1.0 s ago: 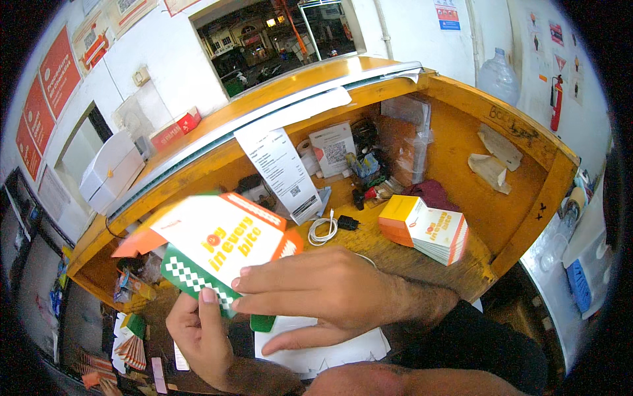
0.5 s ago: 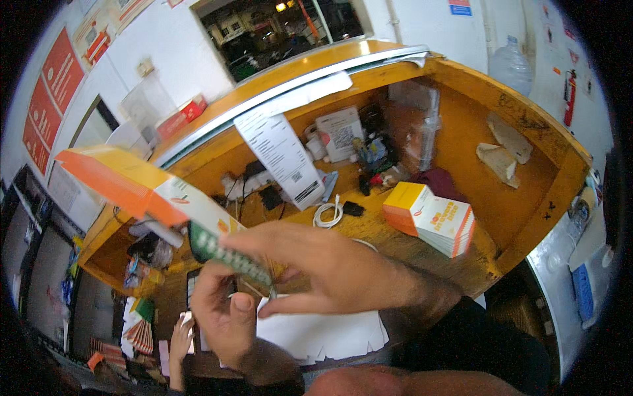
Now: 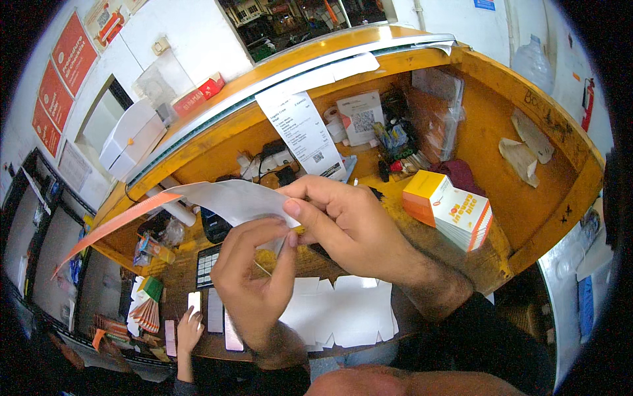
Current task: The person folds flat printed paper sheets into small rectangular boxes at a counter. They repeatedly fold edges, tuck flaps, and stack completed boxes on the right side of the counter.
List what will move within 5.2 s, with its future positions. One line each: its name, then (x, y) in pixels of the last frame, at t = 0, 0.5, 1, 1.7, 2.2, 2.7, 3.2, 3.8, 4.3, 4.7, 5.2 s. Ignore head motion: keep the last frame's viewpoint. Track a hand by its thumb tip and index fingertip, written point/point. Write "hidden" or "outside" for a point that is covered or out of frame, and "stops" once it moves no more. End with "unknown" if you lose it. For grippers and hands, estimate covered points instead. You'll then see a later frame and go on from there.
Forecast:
printed orange, white and green paper box blank: (203, 201) (195, 196) (191, 243) (188, 219) (195, 218) (204, 220) (194, 247) (201, 256) (190, 251) (188, 258) (180, 247)
left hand: (292, 239)/(279, 232) (266, 224)/(266, 227) (271, 229)/(258, 219) (275, 223)/(270, 215) (280, 224)/(273, 215) (266, 226)/(256, 207) (258, 242)/(243, 221) (261, 244)/(239, 221) (255, 243)/(231, 220) (254, 241)/(240, 225) (242, 245)/(215, 235)
right hand: (289, 208)/(276, 206) (282, 226)/(284, 209) (293, 220)/(292, 205) (292, 215)/(290, 209) (295, 215)/(294, 213) (289, 225)/(285, 211) (282, 245)/(271, 226) (289, 251)/(279, 234) (286, 263)/(275, 247) (284, 271)/(270, 255) (273, 274)/(268, 255)

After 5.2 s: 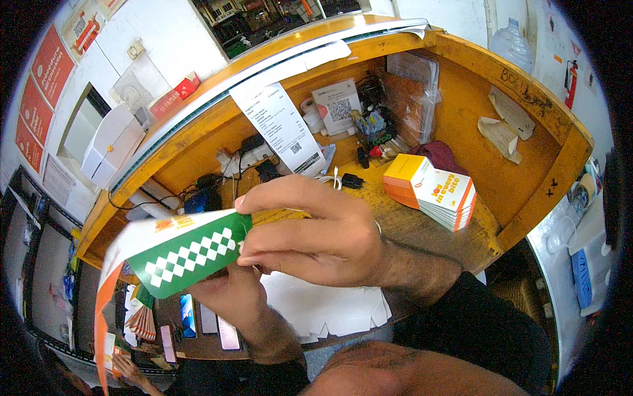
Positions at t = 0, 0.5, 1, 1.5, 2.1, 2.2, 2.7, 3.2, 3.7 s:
printed orange, white and green paper box blank: (163, 246) (214, 219) (210, 261) (219, 218) (228, 232) (230, 235) (238, 232) stops
left hand: (225, 239)/(198, 232) (179, 277)/(176, 245) (162, 288)/(172, 232) (205, 250)/(186, 238) (214, 240)/(203, 242) (213, 239)/(202, 244) (229, 228)/(216, 238) (228, 231)/(216, 223) (231, 228)/(226, 230)
right hand: (256, 264)/(248, 244) (261, 277)/(229, 220) (260, 266)/(218, 249) (267, 235)/(248, 206) (252, 237)/(244, 215) (253, 231)/(242, 210) (255, 221)/(250, 208) (250, 228)/(247, 219) (252, 225)/(252, 218)

